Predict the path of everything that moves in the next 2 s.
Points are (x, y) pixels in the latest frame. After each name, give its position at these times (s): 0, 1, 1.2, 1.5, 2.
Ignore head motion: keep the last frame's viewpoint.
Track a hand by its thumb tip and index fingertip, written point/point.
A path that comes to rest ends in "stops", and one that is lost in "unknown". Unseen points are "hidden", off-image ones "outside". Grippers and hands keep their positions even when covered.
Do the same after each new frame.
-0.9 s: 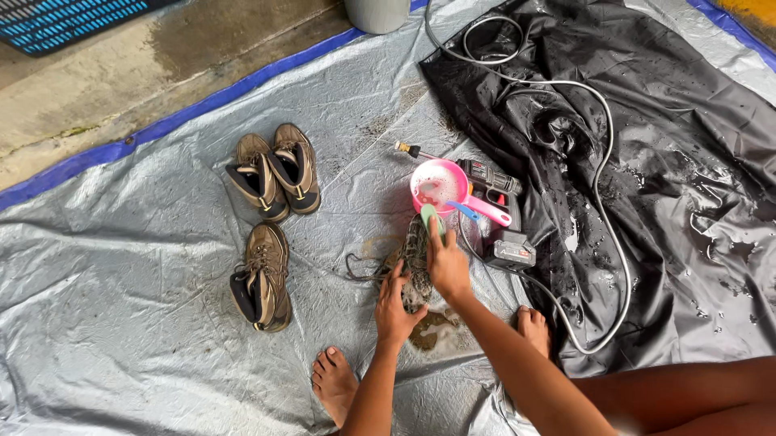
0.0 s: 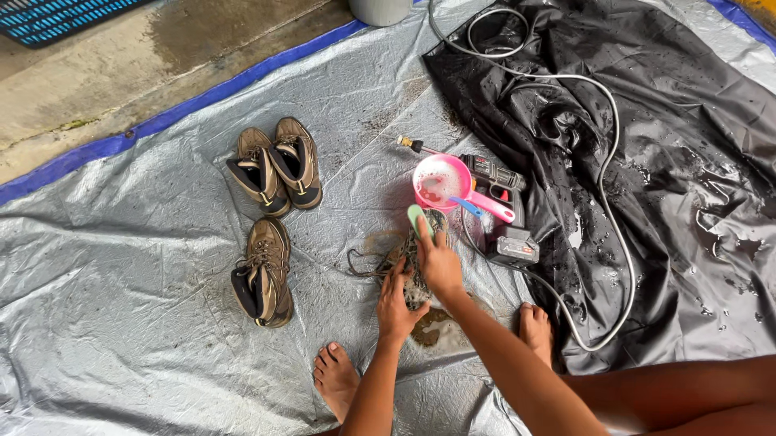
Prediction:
green scrub brush: (420, 222) (429, 259) (424, 277) (437, 203) (424, 288)
left hand: (427, 299)/(412, 269) (430, 301)/(414, 275) (427, 300)/(414, 279) (428, 301)/(413, 278) (411, 305)/(416, 275)
right hand: (417, 241)/(419, 216) (426, 280)/(428, 256) (422, 298)/(422, 273) (431, 223)/(437, 197) (419, 309)/(429, 283)

